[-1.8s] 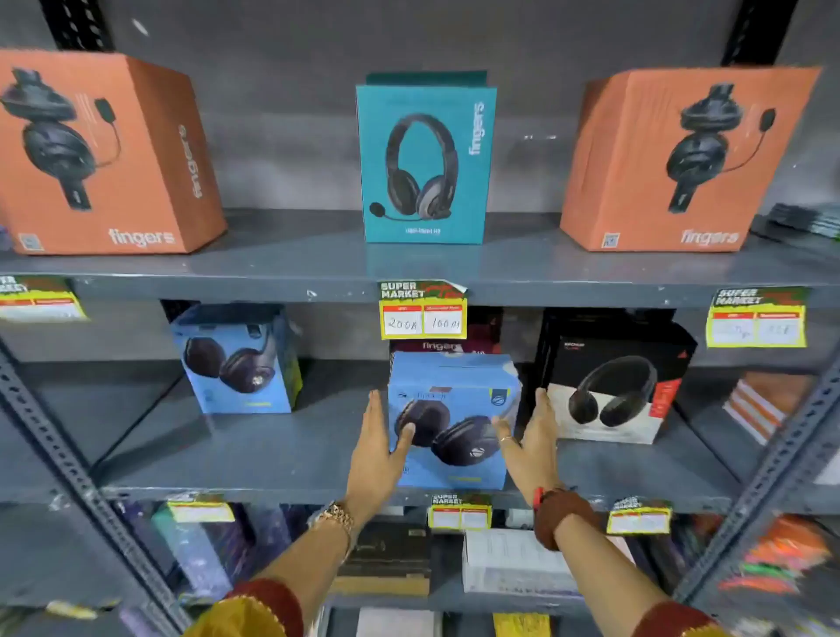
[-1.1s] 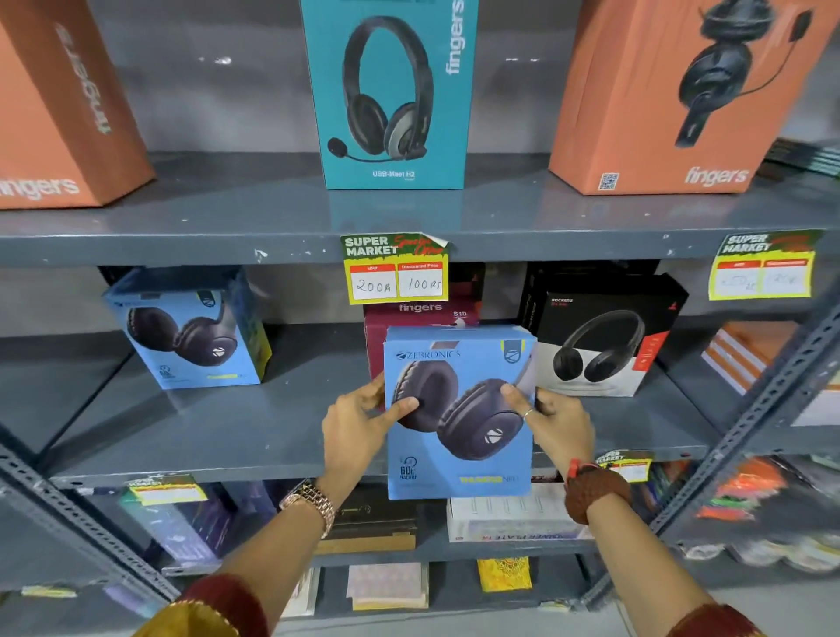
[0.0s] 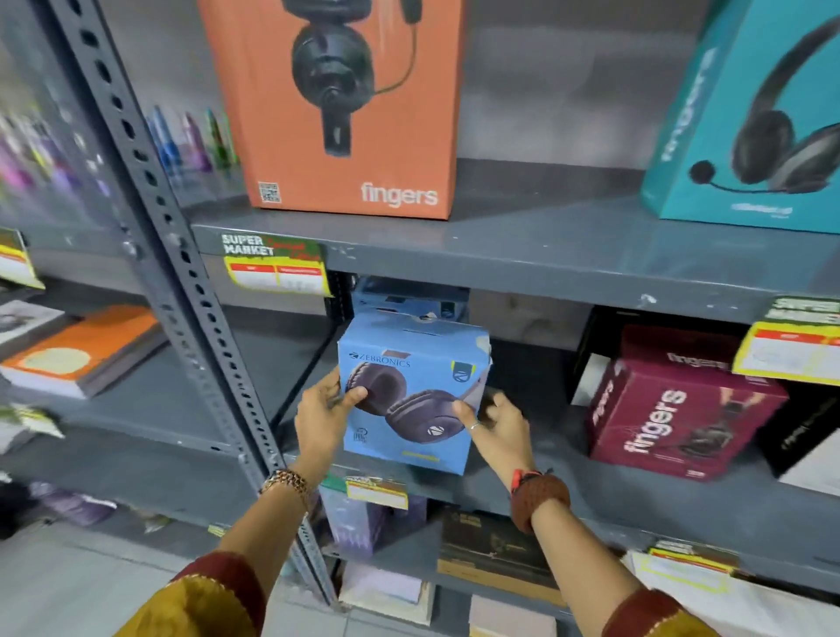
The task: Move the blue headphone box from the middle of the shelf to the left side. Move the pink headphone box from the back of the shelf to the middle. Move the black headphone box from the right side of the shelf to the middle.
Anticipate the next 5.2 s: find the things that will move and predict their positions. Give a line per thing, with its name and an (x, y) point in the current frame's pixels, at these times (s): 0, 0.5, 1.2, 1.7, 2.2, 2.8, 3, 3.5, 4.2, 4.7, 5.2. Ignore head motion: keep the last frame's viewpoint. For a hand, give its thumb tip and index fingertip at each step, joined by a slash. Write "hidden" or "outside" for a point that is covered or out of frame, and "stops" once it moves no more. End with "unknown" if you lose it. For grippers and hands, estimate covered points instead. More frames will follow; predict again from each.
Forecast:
blue headphone box: (412, 394) (382, 385) stops
pink Fingers headphone box: (679, 410) (679, 410) (679, 410) (692, 432) (666, 495) (540, 404) (542, 408) (532, 411) stops
black and white headphone box: (811, 444) (811, 444) (811, 444) (811, 444) (811, 444) (811, 444) (811, 444) (811, 444) (838, 433) outside outside
left hand: (364, 389)/(358, 367) (340, 404)/(318, 387) (619, 440)/(588, 404) (626, 453)/(606, 404) (556, 502)/(565, 468) (468, 469)/(476, 414) (480, 474)/(470, 420) (632, 530)/(622, 495) outside/(788, 404) outside outside
right hand: (456, 405)/(469, 393) (456, 426)/(473, 404) (739, 453)/(769, 447) (738, 447)/(736, 428) (729, 505)/(722, 462) (582, 453)/(601, 404) (587, 462)/(602, 411) outside outside outside outside

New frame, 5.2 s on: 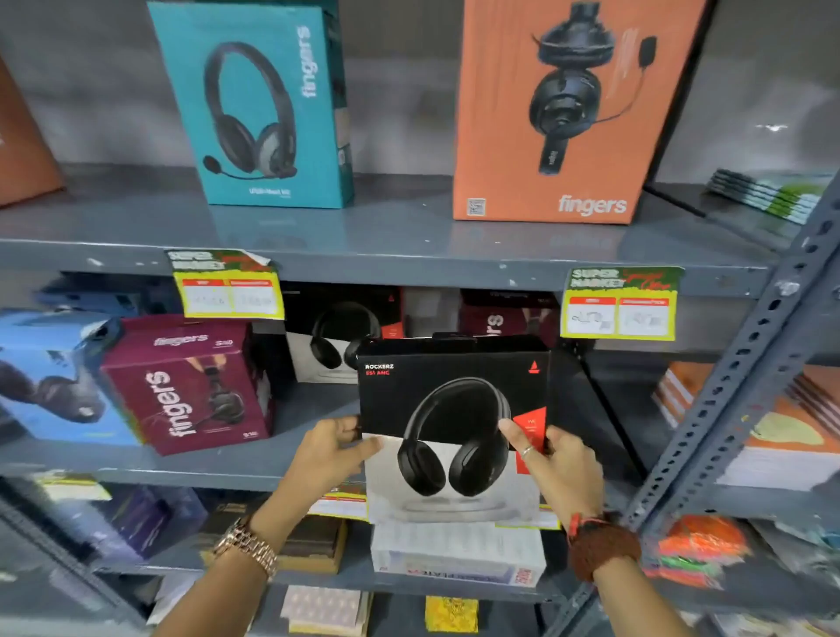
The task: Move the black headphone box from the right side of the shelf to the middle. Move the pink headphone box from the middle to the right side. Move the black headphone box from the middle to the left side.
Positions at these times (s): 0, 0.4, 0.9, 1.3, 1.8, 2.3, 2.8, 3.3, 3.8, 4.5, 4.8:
pink Fingers headphone box: (189, 385) (189, 385) (189, 385) (189, 385) (185, 419) (366, 446) (516, 398) (516, 394) (535, 398) stops
black and white headphone box: (454, 432) (355, 383) (339, 381) (339, 376) (339, 376) (339, 376) (339, 376) (339, 376) (339, 376) (334, 384) (326, 384)
left hand: (383, 442)/(386, 432) (292, 420)/(293, 374) (265, 434)/(267, 409) (94, 409)/(99, 394) (63, 429)/(84, 411) (262, 484)/(285, 456) (468, 397)/(472, 381) (468, 386)/(471, 373) (284, 398)/(268, 378) (274, 426)/(266, 399) (270, 429)/(259, 397)
right hand: (507, 422)/(534, 462) (398, 388)/(407, 396) (386, 403)/(398, 415) (234, 392)/(255, 374) (233, 432)/(239, 391) (441, 481)/(438, 426) (592, 419)/(598, 386) (585, 420)/(590, 378) (483, 385)/(488, 330) (382, 411)/(400, 385) (376, 412)/(388, 381)

